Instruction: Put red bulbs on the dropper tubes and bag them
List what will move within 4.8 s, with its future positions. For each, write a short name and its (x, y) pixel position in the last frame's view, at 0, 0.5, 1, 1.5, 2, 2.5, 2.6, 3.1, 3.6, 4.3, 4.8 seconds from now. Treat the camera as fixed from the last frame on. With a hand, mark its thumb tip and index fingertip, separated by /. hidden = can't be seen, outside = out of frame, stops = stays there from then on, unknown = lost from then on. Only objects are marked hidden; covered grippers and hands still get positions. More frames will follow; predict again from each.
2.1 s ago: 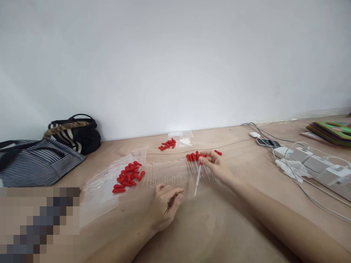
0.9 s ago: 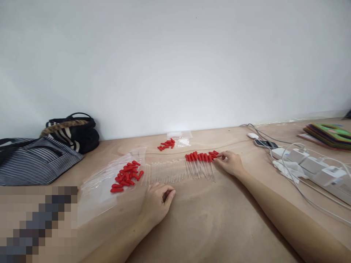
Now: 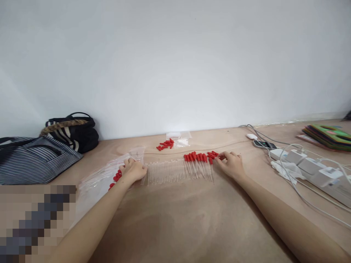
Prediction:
clear dropper tube: (145, 174) (149, 169) (175, 191) (179, 194) (179, 196) (178, 195) (178, 194) (177, 194) (176, 194) (183, 172) hidden
red rubber bulb: (218, 156) (219, 155) (191, 188) (190, 193) (192, 195) (192, 194) (192, 192) (191, 193) (189, 191) (187, 155) hidden
left hand: (146, 166)/(141, 170) (153, 163)/(152, 166) (172, 191)/(176, 196) (174, 193)/(178, 198) (177, 196)/(179, 200) (177, 196)/(180, 200) (177, 196)/(180, 199) (178, 195)/(181, 199) (176, 195)/(180, 198) (141, 175)/(140, 174) (142, 173)/(139, 174)
right hand: (216, 158)/(218, 159) (218, 155)/(215, 152) (190, 192)/(188, 188) (187, 196)/(185, 197) (184, 199)/(186, 200) (184, 201)/(182, 193) (185, 201)/(183, 191) (183, 197)/(183, 195) (186, 195)/(185, 194) (186, 152)/(186, 151) (198, 152)/(200, 150)

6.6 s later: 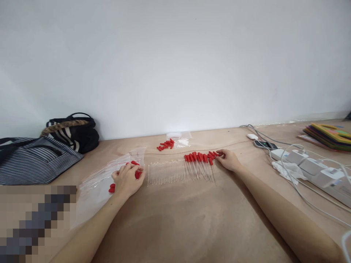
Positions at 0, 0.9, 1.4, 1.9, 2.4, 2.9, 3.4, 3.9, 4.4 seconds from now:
clear dropper tube: (148, 174) (159, 176) (179, 191) (180, 191) (182, 193) (182, 193) (183, 194) (199, 176) hidden
red rubber bulb: (219, 154) (212, 161) (194, 187) (194, 190) (195, 191) (195, 191) (196, 190) (205, 156) hidden
left hand: (142, 171)/(142, 171) (163, 173)/(164, 177) (174, 191)/(180, 193) (176, 191)/(181, 193) (178, 193)/(183, 194) (178, 194)/(184, 196) (181, 194)/(185, 196) (178, 192)/(182, 188) (176, 190)/(179, 193)
right hand: (217, 157)/(216, 154) (208, 162)/(207, 158) (193, 191)/(190, 189) (191, 193)/(192, 194) (189, 194)/(190, 195) (188, 196)/(187, 195) (187, 196)/(189, 192) (201, 156)/(204, 153) (206, 160)/(208, 155)

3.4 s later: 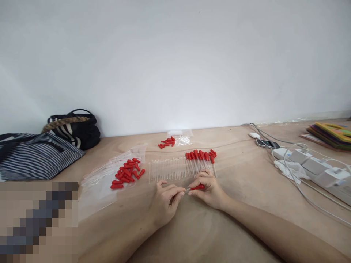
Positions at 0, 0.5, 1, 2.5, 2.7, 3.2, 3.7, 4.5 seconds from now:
clear dropper tube: (184, 191) (200, 174) hidden hidden hidden hidden hidden hidden
red rubber bulb: (197, 188) (206, 154) hidden hidden hidden hidden hidden hidden
clear dropper tube: hidden hidden (150, 169) (150, 171) (147, 172) (171, 184) (175, 189) (179, 191)
red rubber bulb: hidden hidden hidden (216, 154) (216, 153) (210, 156) (192, 184) (192, 190)
left hand: (182, 192)/(186, 194) (179, 189)/(183, 185) (177, 187)/(179, 190) (150, 167)/(147, 174) (148, 166)/(145, 174) (172, 185)/(174, 189) (173, 190)/(178, 192) (177, 192)/(182, 194)
right hand: (188, 193)/(190, 190) (203, 154)/(205, 151) (207, 158)/(209, 154) (214, 158)/(215, 159) (215, 158)/(216, 159) (207, 157)/(206, 155) (191, 189)/(187, 187) (187, 193)/(185, 192)

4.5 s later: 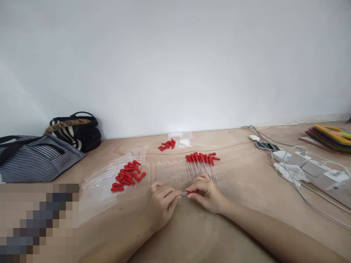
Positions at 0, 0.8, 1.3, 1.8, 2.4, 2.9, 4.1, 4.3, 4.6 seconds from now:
clear dropper tube: (180, 194) (180, 195) (181, 195) (178, 193) (213, 171) hidden hidden hidden hidden
red rubber bulb: (192, 192) (193, 192) (193, 193) (190, 186) (213, 153) (211, 154) hidden hidden hidden
clear dropper tube: hidden hidden hidden hidden hidden (149, 173) (152, 168) (171, 186) (176, 192)
red rubber bulb: hidden hidden hidden hidden hidden hidden (213, 161) (192, 181) (189, 189)
left hand: (177, 194)/(182, 196) (178, 195)/(183, 198) (178, 195)/(184, 200) (178, 193)/(183, 195) (157, 177)/(158, 177) (145, 173)/(144, 176) (154, 165)/(152, 170) (170, 183)/(170, 188) (175, 191)/(176, 196)
right hand: (187, 196)/(185, 194) (186, 198)/(185, 196) (182, 200)/(183, 199) (187, 195)/(187, 181) (210, 152)/(211, 153) (214, 149)/(213, 151) (211, 165)/(208, 163) (193, 180)/(190, 178) (188, 192)/(186, 192)

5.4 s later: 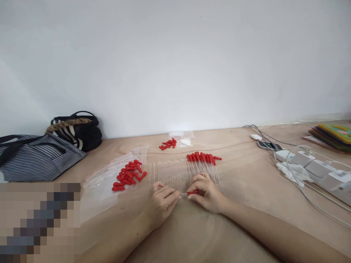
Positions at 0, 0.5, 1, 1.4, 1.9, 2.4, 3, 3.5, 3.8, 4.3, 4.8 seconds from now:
clear dropper tube: (180, 195) (180, 196) (181, 194) (181, 194) (183, 190) (221, 175) stops
red rubber bulb: (193, 193) (193, 193) (194, 190) (194, 190) (196, 181) (219, 156) (219, 162) stops
clear dropper tube: hidden hidden hidden (154, 172) (154, 172) (154, 172) (154, 172) (154, 172) (152, 172) (164, 178) (173, 189)
red rubber bulb: (218, 158) (218, 158) (218, 158) (218, 158) (218, 158) hidden hidden hidden (219, 156) (224, 148) (192, 186)
left hand: (178, 195)/(182, 197) (180, 196)/(184, 198) (180, 195)/(184, 198) (181, 194)/(185, 200) (182, 195)/(186, 197) (152, 173)/(151, 175) (145, 169)/(144, 173) (151, 168)/(148, 172) (151, 165)/(147, 170) (164, 179)/(166, 183) (172, 188)/(174, 191)
right hand: (188, 196)/(189, 196) (185, 198)/(187, 198) (186, 196)/(188, 195) (186, 198)/(188, 194) (186, 187)/(187, 184) (216, 161)/(220, 158) (219, 157)/(219, 159) (213, 158)/(215, 160) (212, 157)/(215, 159) (223, 147)/(221, 146) (188, 188)/(192, 186)

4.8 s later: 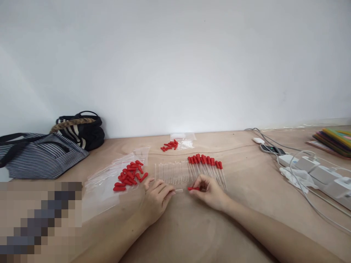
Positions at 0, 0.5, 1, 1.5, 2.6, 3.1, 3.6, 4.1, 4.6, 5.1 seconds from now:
clear dropper tube: (174, 191) (178, 194) (179, 196) (180, 197) (227, 174) stops
red rubber bulb: (194, 188) (190, 193) (194, 195) (193, 195) (225, 158) stops
red rubber bulb: (144, 177) (144, 177) (144, 177) (144, 177) (144, 177) (144, 177) (147, 170) (180, 193) (185, 194) (191, 187)
clear dropper tube: hidden hidden hidden hidden (155, 174) (155, 174) (155, 174) (155, 174) (156, 174) (172, 184)
left hand: (173, 190)/(174, 193) (176, 194)/(179, 196) (179, 197)/(181, 200) (179, 198)/(182, 201) (142, 172)/(141, 174) (137, 175)/(137, 176) (149, 171)/(147, 172) (176, 190)/(174, 193) (155, 169)/(152, 174) (168, 183)/(171, 186)
right hand: (189, 191)/(193, 189) (188, 196)/(184, 195) (186, 200)/(185, 200) (186, 201)/(185, 195) (222, 156)/(222, 155) (221, 158)/(221, 158) (217, 155)/(215, 156) (183, 198)/(178, 196) (187, 198)/(180, 195) (189, 188)/(185, 184)

